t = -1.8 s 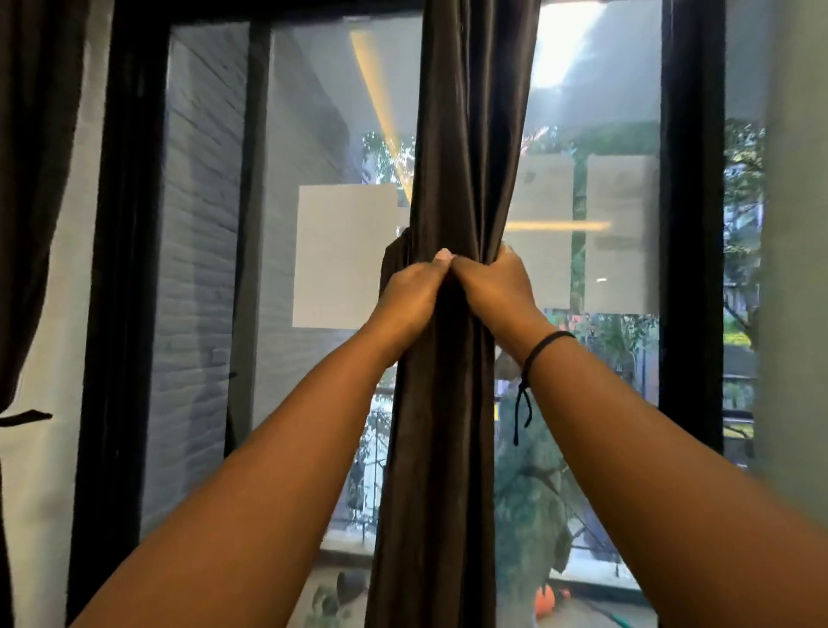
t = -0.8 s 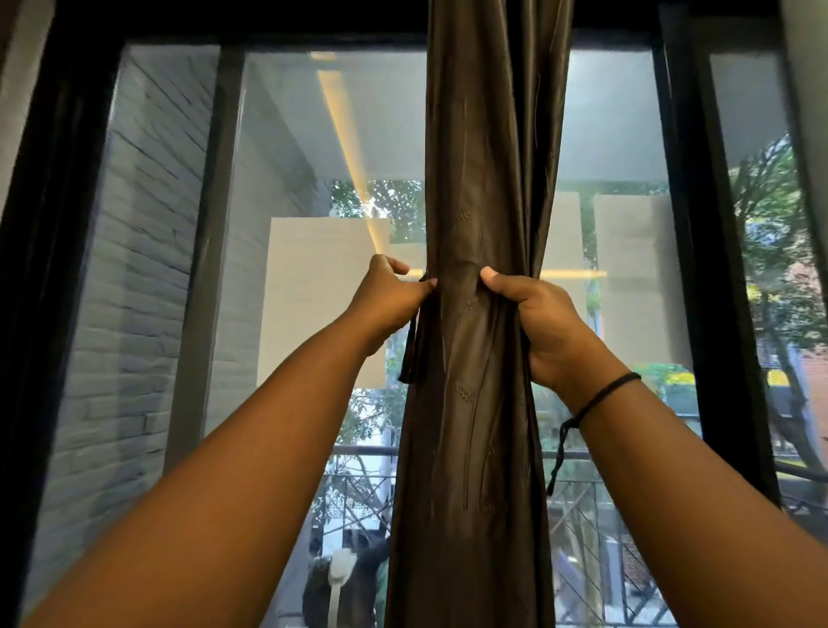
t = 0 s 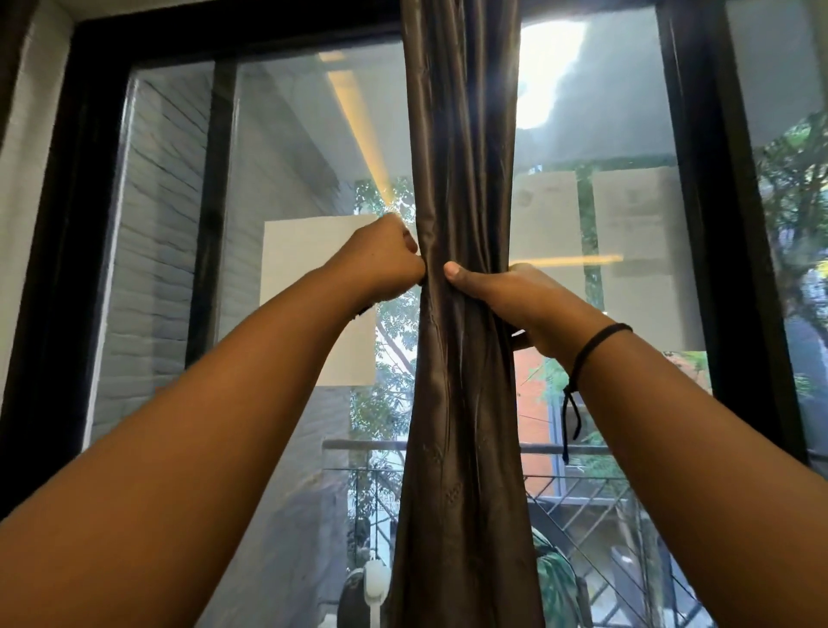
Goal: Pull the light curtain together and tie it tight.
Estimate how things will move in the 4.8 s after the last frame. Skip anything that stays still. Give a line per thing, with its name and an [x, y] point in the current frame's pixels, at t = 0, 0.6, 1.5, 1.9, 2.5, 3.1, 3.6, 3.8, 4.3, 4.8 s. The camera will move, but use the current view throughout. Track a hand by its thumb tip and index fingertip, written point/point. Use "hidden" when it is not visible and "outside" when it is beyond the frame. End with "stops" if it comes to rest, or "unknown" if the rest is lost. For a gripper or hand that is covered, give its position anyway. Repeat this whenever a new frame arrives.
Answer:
dark brown curtain: [466, 317] [423, 285] [418, 273] [430, 227] [445, 233] [483, 232] [493, 297] [502, 298] [468, 305] [464, 317]
dark brown curtain tie: [422, 278] [448, 277] [401, 273] [421, 252] [428, 261] [459, 255] [502, 268] [505, 258] [469, 278] [461, 287]
left hand: [426, 263]/[418, 263] [450, 246]/[436, 270] [394, 259]/[407, 248] [468, 319]/[468, 323] [425, 272]/[428, 273] [456, 251]/[477, 236] [497, 262]/[503, 256] [492, 251]/[498, 248] [455, 276]/[457, 279] [451, 294]/[451, 290]
right hand: [442, 265]/[461, 292] [410, 300]/[445, 305] [404, 226]/[366, 265] [409, 259]/[394, 258] [413, 268]/[422, 268] [439, 271]/[446, 223] [515, 253]/[506, 246] [521, 251]/[502, 246] [432, 341]/[484, 300] [496, 289]/[476, 274]

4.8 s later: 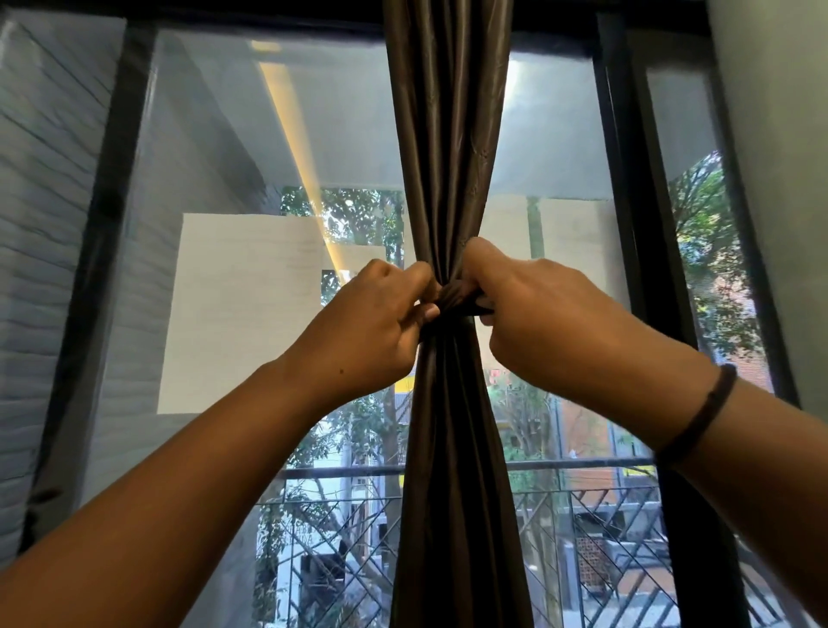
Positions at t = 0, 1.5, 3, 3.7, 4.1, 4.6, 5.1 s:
dark brown curtain: [450, 334] [461, 325] [452, 318] [441, 307] [438, 301] [433, 298] [400, 314]
dark brown curtain tie: [453, 299] [456, 267] [455, 248] [449, 233] [448, 253] [442, 249] [409, 269]
left hand: [434, 307]/[432, 304] [447, 257]/[454, 230] [462, 202]/[451, 204] [485, 189]/[469, 191] [458, 182]/[466, 179] [442, 169]/[424, 173] [379, 211]/[376, 215]
right hand: [490, 303]/[470, 285] [463, 261]/[492, 257] [485, 260]/[495, 230] [472, 290]/[485, 290] [459, 293]/[470, 281] [463, 266]/[462, 279] [409, 325]/[419, 368]

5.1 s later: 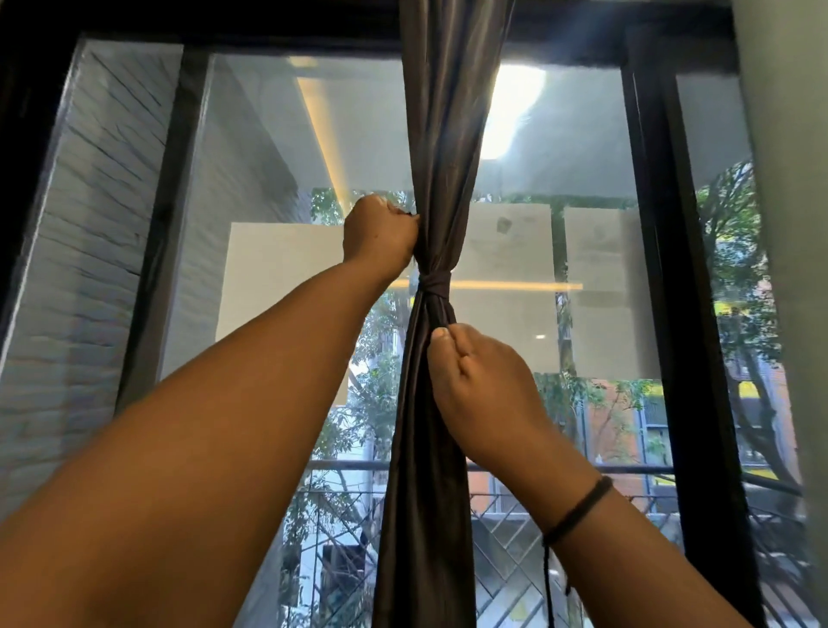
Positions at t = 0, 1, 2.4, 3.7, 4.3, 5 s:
dark brown curtain: [424, 324] [445, 406] [488, 466] [434, 550] outside [462, 310]
dark brown curtain tie: [433, 282] [455, 274] stops
left hand: [407, 228]/[404, 232] [403, 395]/[413, 435] [370, 356]/[383, 392] [352, 459]/[352, 469] outside [390, 157]/[386, 188]
right hand: [432, 335]/[440, 374] [467, 430]/[435, 456] [635, 432]/[584, 429] [482, 479]/[509, 509] outside [500, 194]/[490, 236]

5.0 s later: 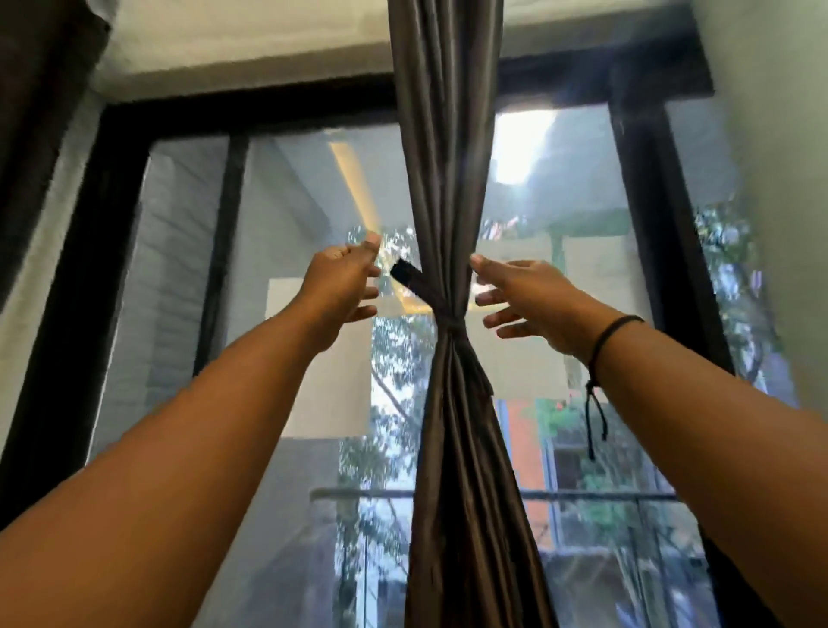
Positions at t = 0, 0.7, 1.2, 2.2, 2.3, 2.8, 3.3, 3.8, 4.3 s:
dark brown curtain: [450, 350] [465, 264] [454, 210] outside stops
light grey-green curtain: [776, 194] [776, 194] [776, 194] outside outside outside outside outside outside
left hand: [379, 232]/[381, 253] [383, 241]/[394, 251] [566, 264]/[530, 219] outside outside outside outside outside outside
right hand: [471, 253]/[472, 284] [533, 243]/[530, 255] [599, 271]/[603, 271] outside outside outside outside outside outside

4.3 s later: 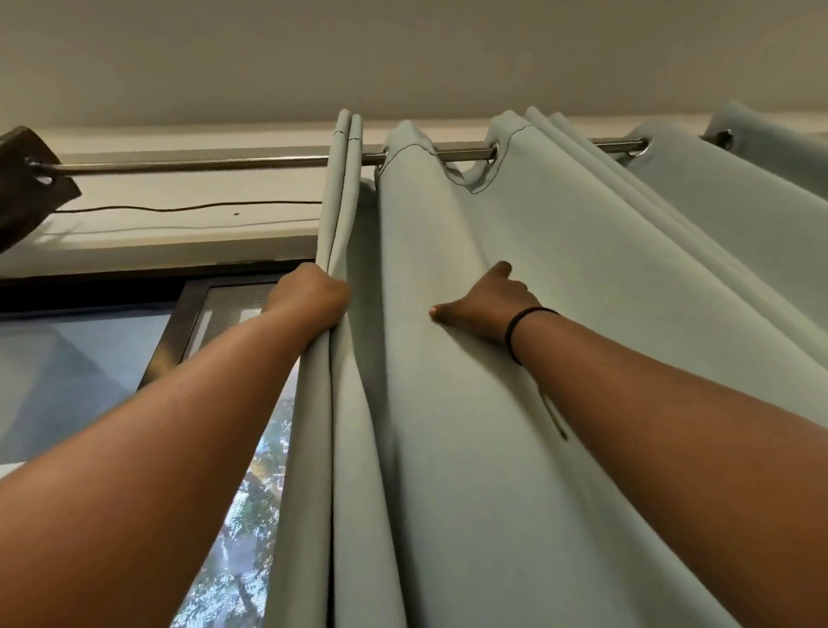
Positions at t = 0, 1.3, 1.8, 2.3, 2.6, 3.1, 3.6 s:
light grey-green curtain: [414, 363] [331, 376] [398, 367] [267, 398] [236, 410] [387, 422] [543, 369]
left hand: [331, 292]/[326, 288] [292, 259]/[286, 291] [366, 304]/[315, 277] [240, 342]/[241, 337] [202, 355]/[215, 351] [379, 354]/[391, 340] [536, 321]/[537, 314]
right hand: [435, 309]/[501, 274] [296, 270]/[330, 316] [505, 288]/[509, 282] [277, 281]/[285, 275] [231, 299]/[236, 291] [339, 316]/[355, 314] [517, 286]/[513, 292]

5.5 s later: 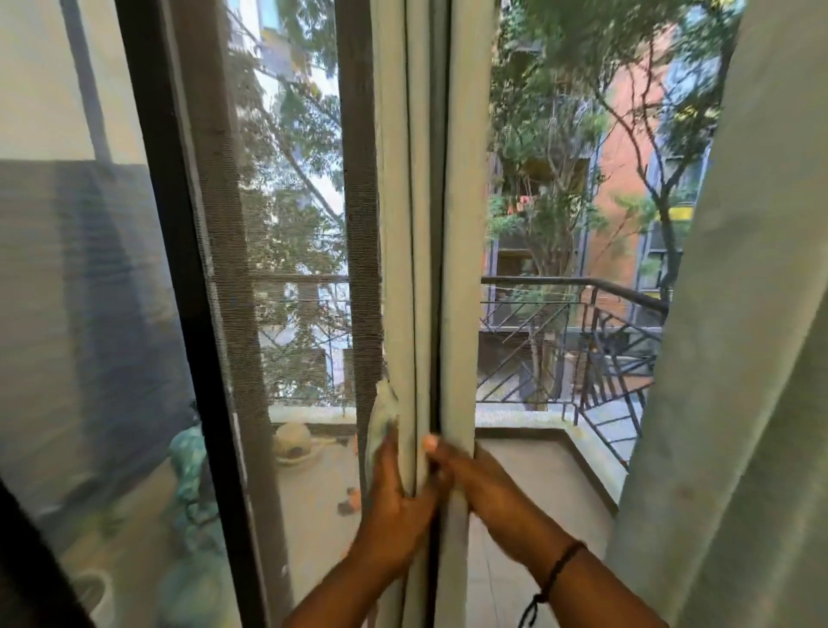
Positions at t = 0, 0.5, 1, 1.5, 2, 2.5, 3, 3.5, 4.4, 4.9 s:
light grey-green curtain: [430, 298] [441, 295] [420, 276] [349, 266] [364, 283] [382, 311] [413, 346] [372, 326] [292, 284] [344, 306]
light grey-green curtain tie: [382, 421] [382, 421] [382, 421] [382, 421] [382, 421] [382, 421] [411, 420] [441, 419] [405, 420] [425, 524]
left hand: [441, 459]/[404, 421] [399, 391]/[412, 341] [367, 401]/[379, 338] [356, 387]/[304, 346] [380, 415]/[387, 379] [414, 449]/[360, 366] [472, 531]/[433, 450] [392, 489]/[407, 489] [285, 410]/[261, 371] [343, 444]/[359, 403]
right hand: [417, 440]/[413, 430] [490, 396]/[486, 349] [424, 381]/[434, 391] [306, 414]/[312, 380] [319, 446]/[377, 374] [358, 434]/[358, 418] [426, 562]/[395, 473] [376, 518]/[371, 507] [283, 429]/[274, 399] [342, 447]/[333, 427]

